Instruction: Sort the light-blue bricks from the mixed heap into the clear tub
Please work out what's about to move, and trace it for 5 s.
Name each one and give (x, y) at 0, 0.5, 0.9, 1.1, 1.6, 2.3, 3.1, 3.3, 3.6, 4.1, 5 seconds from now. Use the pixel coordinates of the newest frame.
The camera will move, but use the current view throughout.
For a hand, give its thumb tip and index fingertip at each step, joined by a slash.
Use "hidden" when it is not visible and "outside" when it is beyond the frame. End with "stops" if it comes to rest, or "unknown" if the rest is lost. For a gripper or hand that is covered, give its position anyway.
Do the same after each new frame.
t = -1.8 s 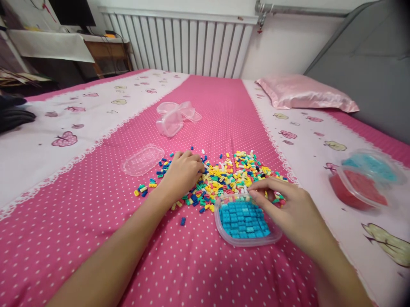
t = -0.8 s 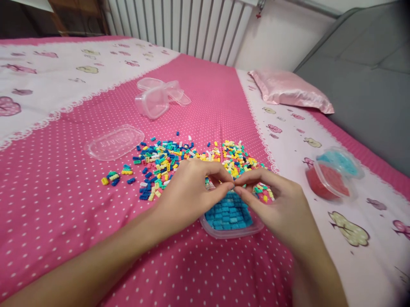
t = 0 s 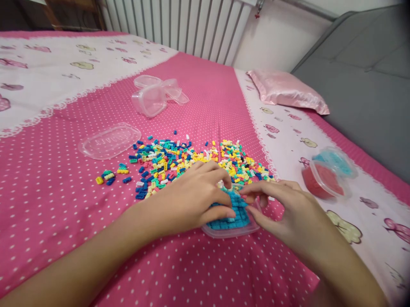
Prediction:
small light-blue brick: (243, 201) (235, 204) (235, 206) (234, 206) hidden hidden hidden hidden hidden hidden hidden
small light-blue brick: hidden hidden hidden hidden hidden hidden hidden (193, 158) (236, 188) (248, 199) hidden
left hand: (238, 215)/(229, 212) (237, 215)/(229, 211) (236, 214)/(228, 211) (236, 213)/(229, 210) (183, 139)/(181, 143) (181, 158)/(180, 155) (178, 160)/(179, 158) (192, 162)/(192, 158) (236, 187)/(231, 184) (236, 207)/(236, 204) (240, 224)/(237, 213)
right hand: (250, 202)/(240, 196) (242, 206)/(232, 199) (243, 203)/(238, 208) (243, 204)/(239, 208) (244, 198)/(244, 203) (238, 196)/(236, 201) unknown

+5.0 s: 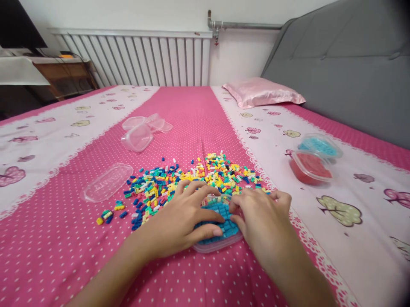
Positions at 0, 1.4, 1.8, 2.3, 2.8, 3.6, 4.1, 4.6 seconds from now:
small light-blue brick: hidden hidden hidden (179, 181) (187, 198) (202, 231) (199, 236) (201, 236)
left hand: (224, 234)/(226, 224) (168, 187)/(167, 188) (161, 185)/(162, 185) (179, 184)/(179, 184) (187, 196)/(192, 197) (193, 209)/(200, 201) (195, 209)/(200, 206) (195, 210)/(200, 206)
right hand: (238, 207)/(233, 216) (233, 208)/(230, 212) (230, 209)/(226, 212) (215, 199)/(209, 197) (210, 205)/(202, 208) (210, 225)/(202, 228) (204, 228)/(203, 238) (207, 231)/(206, 238)

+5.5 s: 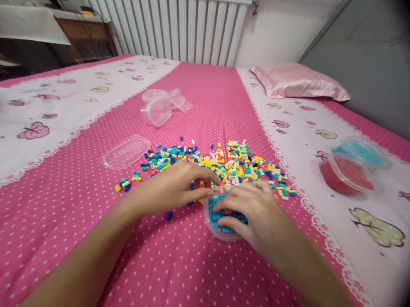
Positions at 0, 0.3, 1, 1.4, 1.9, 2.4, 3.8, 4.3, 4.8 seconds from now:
small light-blue brick: hidden hidden hidden hidden hidden hidden (226, 194) (230, 209) (228, 217)
left hand: (217, 192)/(219, 190) (216, 192)/(220, 190) (218, 193)/(220, 190) (199, 173)/(203, 174) (161, 165)/(168, 167) (156, 165)/(161, 169) (221, 197)/(228, 197) (220, 191)/(227, 186) (219, 190)/(226, 188)
right hand: (218, 217)/(218, 216) (217, 216)/(215, 215) (217, 215)/(215, 221) (219, 205)/(221, 209) (225, 199)/(227, 202) (225, 201)/(228, 204) (232, 195)/(224, 193) (238, 208)/(232, 208) (232, 214)/(231, 219)

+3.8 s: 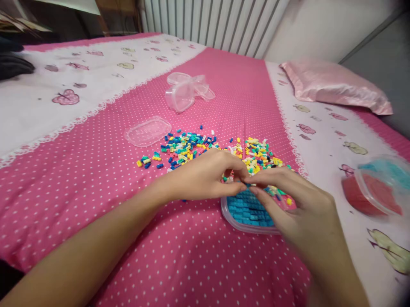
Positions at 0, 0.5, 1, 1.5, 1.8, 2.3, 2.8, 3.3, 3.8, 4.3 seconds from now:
small light-blue brick: (247, 185) (249, 200) (242, 208) (242, 210) (240, 209) (241, 210) hidden hidden hidden hidden
small light-blue brick: hidden hidden hidden hidden hidden hidden hidden hidden (258, 172) (265, 163)
left hand: (242, 187)/(247, 189) (241, 182)/(247, 177) (240, 180)/(246, 180) (240, 181)/(244, 179) (239, 180)/(243, 180) (239, 180)/(244, 180) (237, 177)/(243, 177) (244, 179)/(247, 177) (260, 172)/(246, 172) (234, 145)/(229, 158)
right hand: (254, 186)/(248, 183) (256, 200)/(252, 200) (245, 206)/(245, 210) (245, 208)/(245, 211) (243, 206)/(243, 211) (245, 206)/(244, 212) (233, 203)/(229, 205) (253, 186)/(248, 184) (258, 170)/(256, 170) (262, 164)/(263, 164)

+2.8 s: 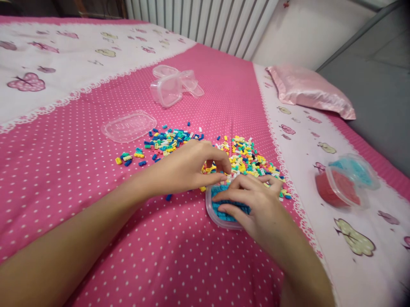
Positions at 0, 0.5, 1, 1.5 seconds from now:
small light-blue brick: hidden hidden (241, 170) (247, 161)
left hand: (221, 176)/(227, 176) (228, 177)/(231, 176) (243, 171)/(230, 170) (219, 143)/(214, 156)
right hand: (218, 201)/(213, 204) (236, 184)/(231, 182) (241, 169)/(239, 169) (245, 163)/(246, 163)

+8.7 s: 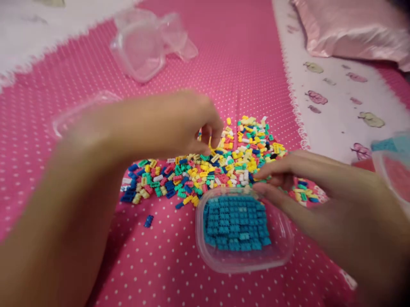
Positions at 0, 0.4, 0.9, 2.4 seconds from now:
left hand: (209, 137)/(205, 140) (209, 152)/(213, 155) (160, 134)/(174, 140) (147, 132)/(148, 140)
right hand: (265, 182)/(264, 181) (264, 157)/(251, 165) (267, 151)/(254, 147) (262, 155)/(252, 151)

